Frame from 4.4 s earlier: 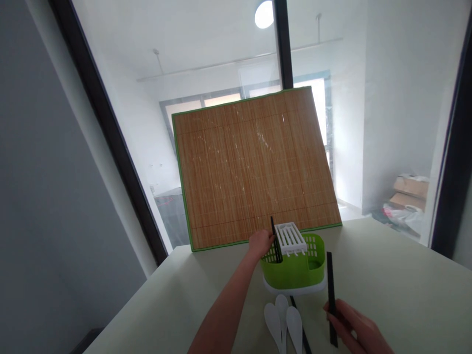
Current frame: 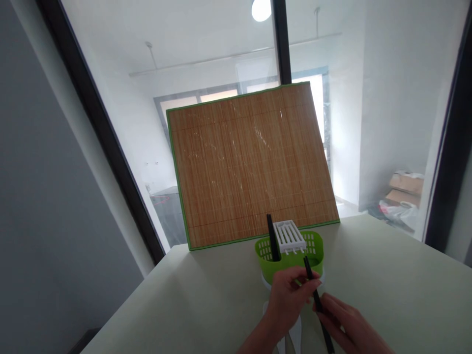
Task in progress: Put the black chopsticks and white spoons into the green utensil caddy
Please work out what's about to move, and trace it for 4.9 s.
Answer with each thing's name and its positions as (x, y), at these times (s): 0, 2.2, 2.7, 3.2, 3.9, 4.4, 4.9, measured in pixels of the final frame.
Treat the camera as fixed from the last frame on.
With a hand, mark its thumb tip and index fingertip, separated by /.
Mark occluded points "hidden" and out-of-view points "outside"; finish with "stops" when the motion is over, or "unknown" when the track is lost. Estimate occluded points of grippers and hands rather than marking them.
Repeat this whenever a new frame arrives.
black chopsticks: (319, 306) (270, 238) (270, 238) hidden hidden hidden hidden
white spoon: (296, 335) (296, 335) (296, 335) (308, 323) (309, 305) (291, 274) (263, 238)
left hand: (320, 283)/(321, 278) (267, 228)/(267, 231) (254, 247)/(257, 245) (267, 255)/(271, 253) (301, 288)/(301, 277) (276, 260)/(280, 252) (257, 221)/(255, 224)

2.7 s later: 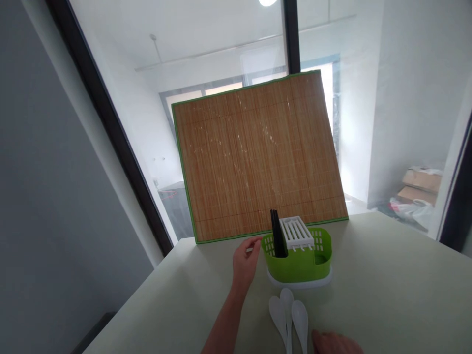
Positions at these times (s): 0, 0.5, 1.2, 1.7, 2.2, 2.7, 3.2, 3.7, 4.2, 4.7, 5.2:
white spoon: (301, 325) (314, 320) (317, 302) (300, 271) (269, 234) (270, 240) stops
white spoon: (279, 320) (279, 320) (279, 320) (279, 320) (279, 320) (279, 320) (280, 324) (257, 325) (246, 346) (271, 352) (253, 327)
white spoon: (288, 310) (288, 310) (288, 310) (288, 310) (288, 310) (288, 310) (288, 310) (288, 310) (288, 310) (289, 326) (292, 346)
left hand: (260, 243)/(263, 241) (274, 251)/(278, 249) (308, 285)/(309, 274) (284, 256)/(287, 249) (263, 217)/(261, 219) (265, 230)/(263, 223) (272, 299)/(271, 295) (252, 298)/(255, 302) (247, 322)/(250, 317) (267, 326)/(270, 323) (244, 292)/(247, 292)

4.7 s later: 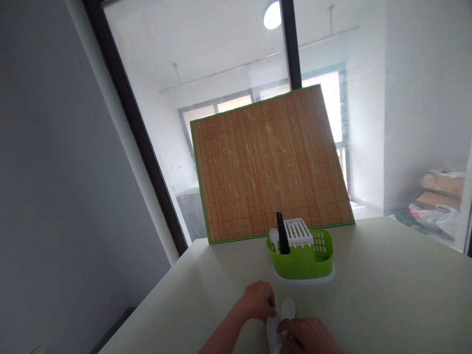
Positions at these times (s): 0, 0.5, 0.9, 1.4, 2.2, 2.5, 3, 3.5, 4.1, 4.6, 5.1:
white spoon: (274, 333) (258, 311) (293, 280) (321, 295) (274, 228) (275, 238) stops
white spoon: (289, 312) (289, 323) (285, 320) (285, 320) (285, 320) (285, 320) (285, 320) (283, 320) (300, 300) (316, 294) (315, 296)
left hand: (272, 314)/(274, 313) (252, 283)/(254, 284) (282, 254)/(284, 254) (313, 282)/(313, 267) (269, 215)/(269, 213) (271, 227)/(270, 229) (270, 234)/(271, 229) (279, 300)/(279, 298) (289, 274)/(290, 279) (305, 290)/(305, 274) (307, 283)/(307, 276)

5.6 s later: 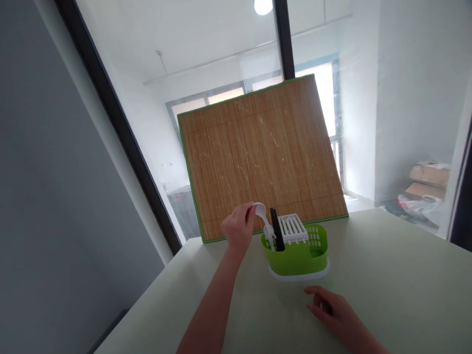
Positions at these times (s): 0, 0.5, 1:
white spoon: (266, 221) (271, 235) (271, 238)
left hand: (255, 210)/(254, 207) (265, 224)/(264, 227) (265, 232)/(263, 227)

